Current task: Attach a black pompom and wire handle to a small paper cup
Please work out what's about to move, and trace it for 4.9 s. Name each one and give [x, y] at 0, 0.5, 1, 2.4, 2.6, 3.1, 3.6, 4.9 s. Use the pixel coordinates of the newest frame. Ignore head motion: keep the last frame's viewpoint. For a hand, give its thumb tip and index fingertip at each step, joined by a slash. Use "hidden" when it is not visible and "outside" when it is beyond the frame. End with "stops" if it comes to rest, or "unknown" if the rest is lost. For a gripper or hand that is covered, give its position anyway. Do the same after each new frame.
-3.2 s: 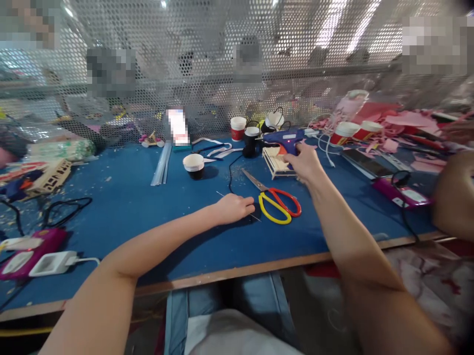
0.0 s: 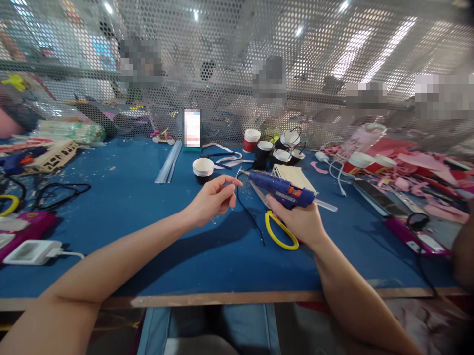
blue hot glue gun: [282, 188] [285, 187] [283, 188] [289, 167] [283, 172] [303, 156] [296, 175] [302, 179]
thin metal wire: [237, 176] [237, 176] [237, 176] [231, 173] [234, 177] [243, 188] [245, 187] [262, 184]
black yarn strand: [243, 204] [243, 204] [243, 204] [243, 204] [243, 204] [243, 204] [243, 204] [259, 204]
left hand: [236, 186]/[241, 186] [237, 185]/[241, 187] [236, 184]/[241, 187] [231, 179]/[231, 184] [235, 184]/[234, 189] [238, 191]/[239, 195] [242, 197]/[243, 197] [250, 206]/[250, 207]
right hand: [268, 197]/[273, 205] [268, 195]/[273, 201] [269, 196]/[273, 204] [283, 177]/[283, 183] [276, 180]/[278, 186] [296, 166]/[300, 176] [296, 175]/[303, 179] [266, 187]/[263, 187]

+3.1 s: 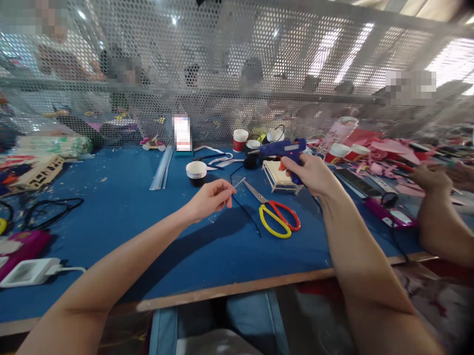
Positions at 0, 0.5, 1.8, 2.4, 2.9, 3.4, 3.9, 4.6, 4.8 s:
blue hot glue gun: [286, 152] [283, 170] [288, 173] stops
thin metal wire: [236, 186] [238, 185] [253, 181] [241, 192] [242, 196] [243, 196] [247, 198] [239, 198] [238, 200]
black yarn strand: [238, 202] [238, 202] [252, 199] [239, 195] [239, 192] [238, 196] [222, 206] [233, 198] [231, 201]
left hand: [232, 189]/[233, 193] [237, 194]/[238, 194] [244, 202]/[245, 203] [237, 195]/[232, 195] [234, 191]/[231, 191] [234, 195]/[230, 196] [227, 204]/[218, 207] [229, 199]/[228, 198] [228, 197]/[228, 200]
right hand: [282, 161]/[286, 170] [284, 170]/[291, 173] [257, 183]/[254, 183] [245, 195]/[242, 192] [244, 192]/[242, 198] [239, 198]/[241, 201] [243, 195]/[234, 195] [240, 198]/[241, 200] [239, 200]/[239, 202]

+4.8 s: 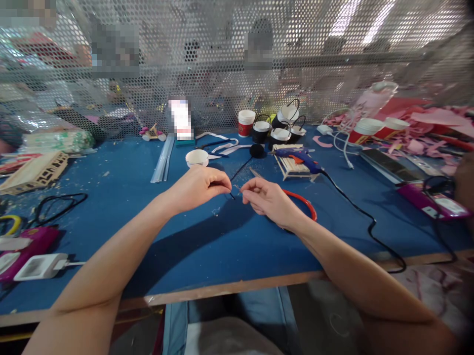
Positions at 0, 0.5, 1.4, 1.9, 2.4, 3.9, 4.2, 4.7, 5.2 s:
right hand: [243, 191]/[244, 194] [243, 192]/[241, 193] [241, 193]/[241, 195] [240, 195]/[240, 198] [240, 196]/[241, 199] [242, 195]/[241, 200] stops

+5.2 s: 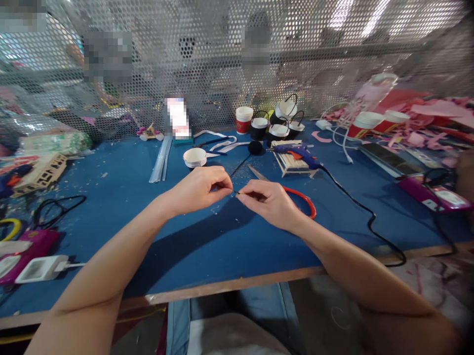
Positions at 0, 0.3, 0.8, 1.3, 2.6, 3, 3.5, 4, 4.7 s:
black yarn strand: [234, 190] [235, 189] [235, 191] [237, 172] [237, 169] [239, 187] [237, 196] [237, 166] [237, 166]
left hand: [230, 190]/[229, 193] [230, 192]/[230, 196] [232, 191]/[231, 194] [236, 194]/[235, 198] [239, 195]/[237, 198] [237, 191]/[235, 194] [237, 192]/[235, 195] [240, 192]/[237, 196] [241, 195]/[238, 198]

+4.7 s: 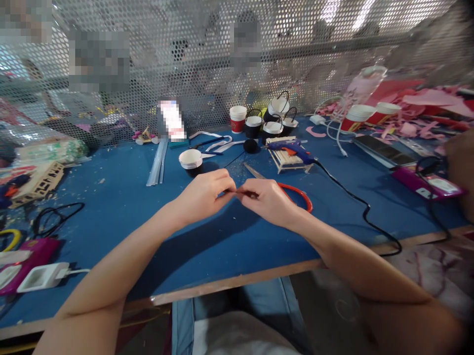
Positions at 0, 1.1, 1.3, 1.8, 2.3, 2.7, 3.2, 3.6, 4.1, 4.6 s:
thin metal wire: [236, 190] [239, 183] [239, 181] [233, 193] [239, 187] [235, 190] [236, 190] [239, 184] [235, 194] [240, 185]
black yarn strand: [231, 165] [235, 183] [236, 181] [229, 193] [231, 163] [231, 188] [231, 164] [235, 181] [231, 193] [230, 163]
left hand: [236, 193]/[233, 197] [234, 187]/[231, 189] [235, 187]/[234, 189] [231, 187]/[229, 190] [237, 191]/[236, 195] [231, 186]/[228, 188] [235, 190]/[234, 193] [234, 188]/[232, 191] [232, 188]/[230, 192] [239, 191]/[236, 196]
right hand: [240, 195]/[237, 201] [243, 185]/[239, 190] [242, 183]/[239, 188] [237, 196]/[234, 199] [243, 186]/[242, 189] [239, 193]/[238, 193] [243, 192]/[239, 196] [240, 186]/[241, 188] [239, 196]/[238, 199] [242, 193]/[241, 198]

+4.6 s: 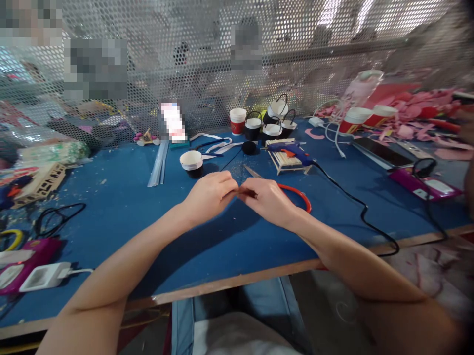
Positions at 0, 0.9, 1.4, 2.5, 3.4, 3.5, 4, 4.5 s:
thin metal wire: [240, 185] [240, 184] [250, 198] [241, 214] [235, 213] stops
black yarn strand: [230, 164] [231, 163] [234, 167] stops
left hand: [239, 192]/[236, 196] [236, 190]/[235, 193] [237, 182]/[237, 181] [249, 196]/[238, 200] [246, 198]/[238, 201] [246, 199]/[239, 202] [246, 199]/[238, 201] [246, 196]/[236, 199]
right hand: [242, 194]/[240, 198] [240, 196]/[240, 202] [239, 184]/[242, 184] [239, 187]/[245, 192] [242, 179]/[245, 190] [237, 189]/[248, 199] [242, 181]/[241, 189] [241, 184]/[240, 189]

